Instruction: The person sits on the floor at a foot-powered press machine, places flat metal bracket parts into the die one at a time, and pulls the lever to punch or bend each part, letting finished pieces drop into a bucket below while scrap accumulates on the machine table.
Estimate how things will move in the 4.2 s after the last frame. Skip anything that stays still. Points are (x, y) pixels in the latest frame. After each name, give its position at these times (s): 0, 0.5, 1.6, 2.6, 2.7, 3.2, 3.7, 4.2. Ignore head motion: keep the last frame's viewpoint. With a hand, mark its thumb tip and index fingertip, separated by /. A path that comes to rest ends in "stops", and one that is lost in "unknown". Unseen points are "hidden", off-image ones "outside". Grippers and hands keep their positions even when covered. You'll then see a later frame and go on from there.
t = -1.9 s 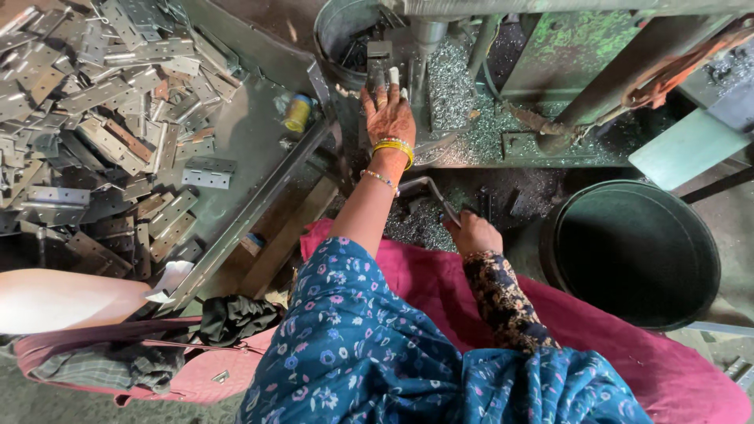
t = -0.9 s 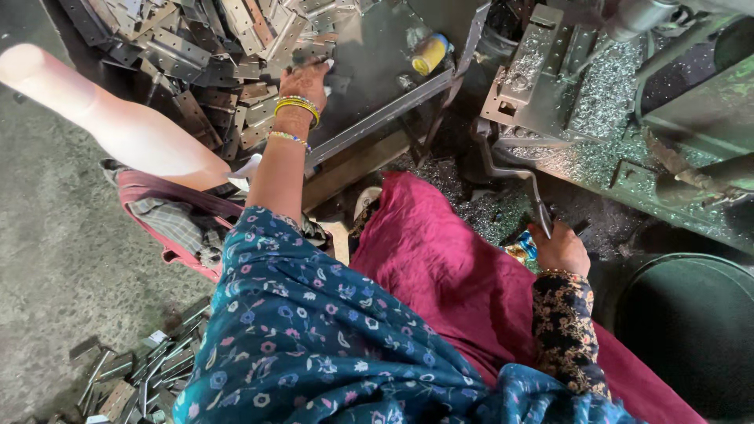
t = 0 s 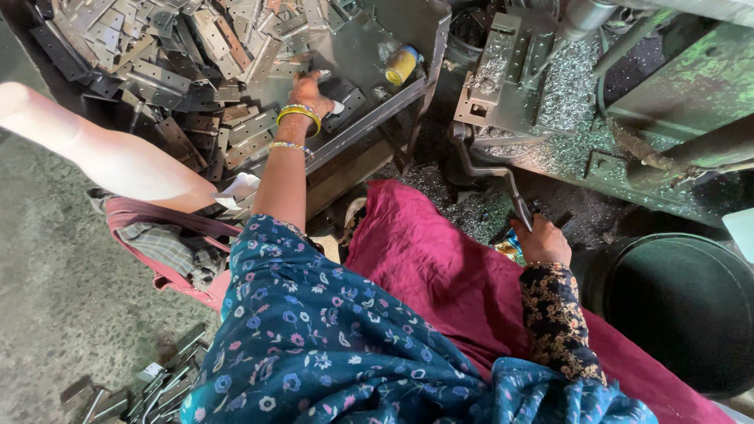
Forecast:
bent metal lever handle: (508, 178) (501, 178) (507, 187) (499, 187) stops
grey steel hinge: (341, 101) (397, 75) (505, 82) (510, 73) (511, 73) (512, 70) (517, 55) (519, 48)
left hand: (340, 105)/(320, 65) (376, 83)/(374, 62) (505, 119)/(495, 107) (503, 104)/(500, 88) (500, 100)/(500, 89) (498, 99)/(496, 83) (506, 85)/(507, 66) (507, 81)/(505, 66)
right hand: (513, 221)/(532, 227) (506, 221)/(522, 227) (506, 212)/(523, 223) (498, 218)/(514, 231) (495, 222)/(509, 234) (496, 221)/(510, 233) (498, 217)/(514, 229) (501, 217)/(518, 223)

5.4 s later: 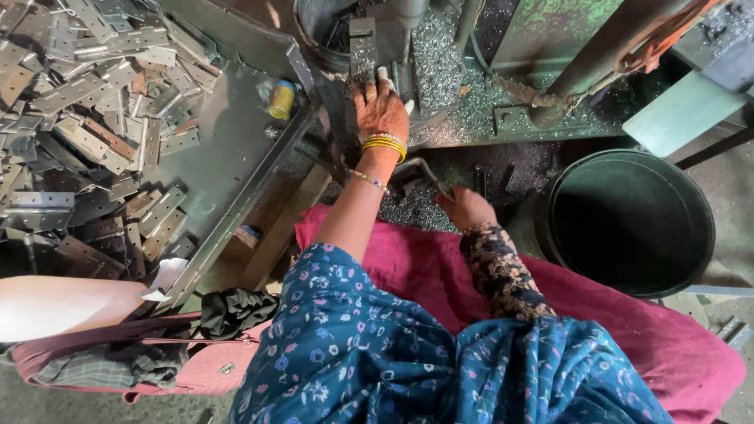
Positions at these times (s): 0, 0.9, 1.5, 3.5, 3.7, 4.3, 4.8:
bent metal lever handle: (425, 168) (426, 162) (425, 172) (432, 138) stops
grey steel hinge: (391, 73) (388, 51) (387, 45) hidden hidden hidden hidden
steel hinge with holes: (161, 210) (161, 210) (161, 210) hidden hidden (430, 189) (390, 59)
left hand: (405, 101)/(388, 86) (392, 80)/(385, 67) (395, 74)/(387, 62) unknown
right hand: (438, 198)/(453, 195) (440, 193)/(457, 195) (438, 206)/(456, 207) (474, 409)/(440, 372) outside (434, 206)/(439, 176) (451, 136)/(458, 122)

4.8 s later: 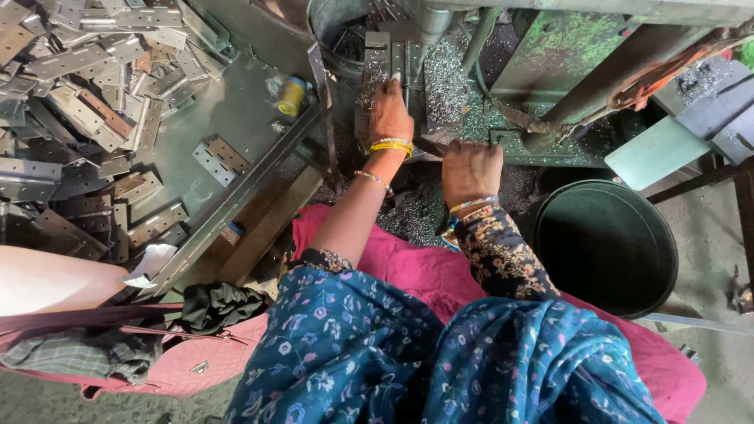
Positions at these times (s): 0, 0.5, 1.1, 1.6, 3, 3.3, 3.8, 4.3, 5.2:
bent metal lever handle: (431, 147) (437, 166) (423, 182) (426, 178) (423, 179) (423, 185) (424, 173) stops
steel hinge with holes: (397, 73) (405, 90) (399, 84) (400, 76) (400, 62) (400, 58) (397, 109) (404, 99) (396, 77)
left hand: (400, 101)/(396, 76) (419, 123)/(407, 119) (411, 119)/(399, 106) (405, 104)/(398, 90) (401, 91)/(398, 77) (403, 85)/(398, 72) (398, 141)/(394, 122) (409, 123)/(399, 118) (401, 102)/(394, 93)
right hand: (450, 152)/(458, 140) (457, 186)/(462, 176) (447, 217)/(454, 216) (452, 216)/(456, 206) (437, 213)/(452, 211) (431, 221)/(445, 221) (432, 199)/(447, 197) (433, 202)/(448, 198) (432, 201)/(449, 208)

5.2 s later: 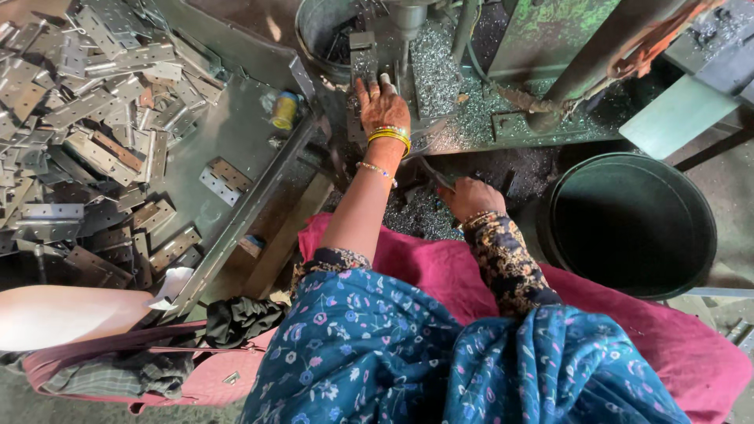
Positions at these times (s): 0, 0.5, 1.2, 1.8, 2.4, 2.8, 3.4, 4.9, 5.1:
steel hinge with holes: (390, 74) (388, 62) (385, 55) hidden hidden hidden hidden hidden hidden
grey and rusty brown hinge: (226, 181) (226, 181) (226, 181) (226, 181) (201, 168) (254, 149) (389, 86) (389, 63) (387, 62)
left hand: (397, 99)/(390, 90) (393, 92)/(388, 82) (394, 86)/(384, 73) (393, 79)/(388, 63) (246, 163)/(205, 148) (245, 153)/(246, 140) (410, 117)/(392, 98) (396, 88)/(388, 69) (395, 93)/(388, 75)
right hand: (441, 194)/(460, 199) (441, 195)/(460, 199) (435, 205)/(456, 210) (443, 215)/(460, 220) (452, 196)/(477, 198) (447, 201)/(469, 203) (441, 193)/(464, 198) (439, 203)/(460, 210) (437, 206)/(457, 210)

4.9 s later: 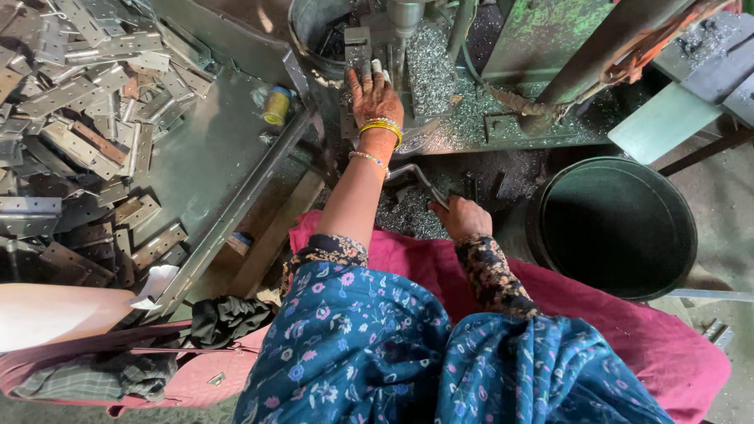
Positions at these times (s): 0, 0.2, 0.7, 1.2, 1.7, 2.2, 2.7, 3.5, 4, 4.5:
grey and rusty brown hinge: (383, 61) (381, 60) (381, 49) (393, 72) (393, 102) (384, 82) (386, 71) (384, 74) (382, 62) (379, 52)
left hand: (390, 87)/(382, 67) (388, 92)/(381, 74) (387, 78)/(380, 60) (399, 107)/(400, 93) (405, 128)/(383, 110) (401, 109)/(384, 102) (402, 103)/(384, 80) (389, 104)/(382, 84) (389, 86)/(378, 69) (387, 77)/(378, 64)
right hand: (430, 204)/(450, 211) (428, 206)/(447, 211) (426, 211)/(445, 215) (429, 198)/(444, 194) (426, 195)/(446, 190) (427, 209)/(443, 210) (430, 201)/(448, 205) stops

